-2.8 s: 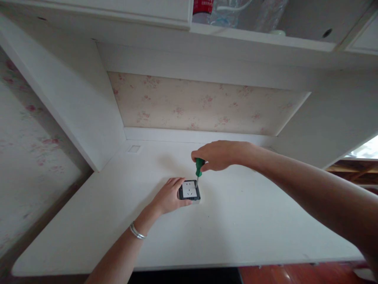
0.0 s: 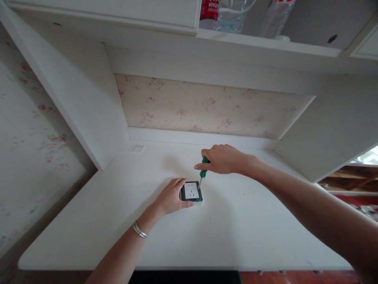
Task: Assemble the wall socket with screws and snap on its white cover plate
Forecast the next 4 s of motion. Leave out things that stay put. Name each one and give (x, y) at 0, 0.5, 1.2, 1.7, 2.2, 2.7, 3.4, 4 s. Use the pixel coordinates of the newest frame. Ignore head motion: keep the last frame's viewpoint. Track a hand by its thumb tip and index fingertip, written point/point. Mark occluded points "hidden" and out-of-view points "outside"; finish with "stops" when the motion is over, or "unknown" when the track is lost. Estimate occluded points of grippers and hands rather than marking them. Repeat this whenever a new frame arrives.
green-handled screwdriver: (204, 170) (205, 172) (203, 171) (205, 172) (207, 172) (202, 173) (188, 171) (185, 171)
right hand: (198, 168)/(207, 161) (205, 172)/(205, 168) (198, 169)/(204, 162) (204, 171)/(206, 165) (213, 162)/(214, 165) (203, 164)/(205, 167) (180, 166)/(190, 160) (172, 164)/(189, 160)

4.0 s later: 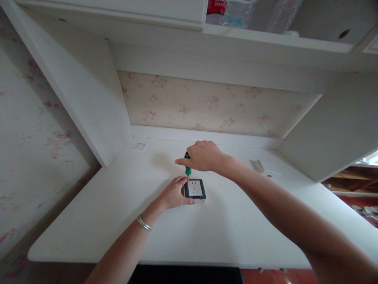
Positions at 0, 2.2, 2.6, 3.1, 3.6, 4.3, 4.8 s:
green-handled screwdriver: (188, 168) (229, 167) (233, 178) (235, 180) (228, 176) stops
wall socket with mounting box: (195, 189) (197, 186) (198, 182) stops
white square cover plate: (140, 147) (140, 147) (140, 147) (140, 147) (140, 147) (164, 154) (205, 177)
left hand: (195, 203)/(190, 178) (194, 199)/(187, 173) (195, 194)/(186, 171) (162, 171)/(159, 161) (138, 152)/(136, 149) (165, 162)/(167, 162) (204, 187)/(209, 185)
right hand: (176, 162)/(192, 158) (227, 172)/(230, 171) (224, 186)/(226, 183) (222, 188)/(224, 185) (226, 183)/(225, 185) (226, 175)/(224, 176) (211, 175)/(207, 168)

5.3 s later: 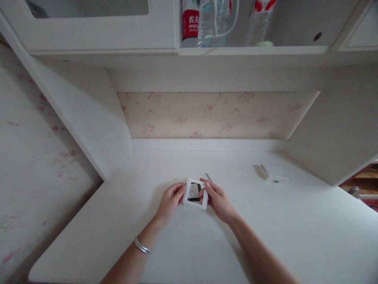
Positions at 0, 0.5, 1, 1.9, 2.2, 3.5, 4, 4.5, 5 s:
white square cover plate: (196, 193) (195, 191) (190, 186) (192, 187) (192, 193) (194, 183) (191, 184) (191, 187) (191, 190)
left hand: (186, 186)/(189, 187) (186, 187)/(188, 185) (183, 185)/(183, 183) (185, 186)/(185, 184) (187, 189)/(188, 185) (185, 187)/(186, 195) (187, 190)/(180, 177) (184, 190)/(181, 180) (185, 191)/(184, 183)
right hand: (207, 183)/(201, 179) (208, 182)/(202, 177) (200, 190)/(200, 182) (202, 190)/(200, 180) (203, 191)/(199, 183) (206, 183)/(207, 176) (200, 190)/(200, 181) (202, 189)/(199, 184) (202, 190)/(199, 189)

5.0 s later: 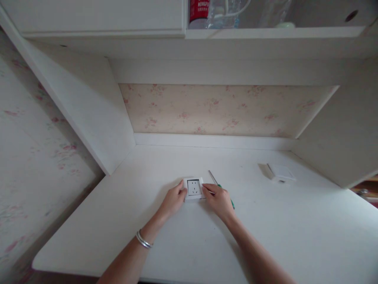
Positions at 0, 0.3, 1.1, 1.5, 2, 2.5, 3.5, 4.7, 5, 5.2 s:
left hand: (187, 189)/(186, 180) (187, 189)/(186, 180) (187, 187)/(182, 176) (188, 200)/(186, 177) stops
right hand: (205, 188)/(201, 187) (205, 188)/(201, 188) (197, 201)/(199, 181) (199, 200)/(199, 181) (199, 200)/(198, 181) (199, 200)/(199, 180) (200, 200)/(198, 181) (199, 201)/(199, 180) (200, 200)/(198, 181) (201, 196)/(198, 182)

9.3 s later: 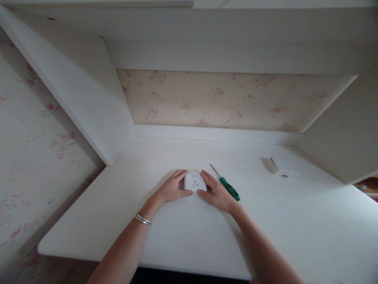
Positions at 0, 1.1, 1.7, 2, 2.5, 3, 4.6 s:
wall socket with mounting box: (195, 181) (194, 180) (195, 181) (194, 181) (196, 181) (206, 188) (293, 184)
white square cover plate: (195, 181) (194, 179) (195, 180) (194, 180) (196, 180) (207, 186) (294, 180)
left hand: (192, 193)/(190, 171) (192, 191)/(188, 169) (191, 192)/(188, 170) (190, 196)/(187, 169) (191, 195)/(187, 168) (200, 204)/(196, 174) (205, 208)/(207, 189)
right hand: (200, 191)/(200, 172) (199, 190)/(201, 171) (199, 191)/(201, 172) (199, 193)/(202, 171) (198, 192)/(204, 171) (217, 186)/(214, 176) (306, 179)/(307, 180)

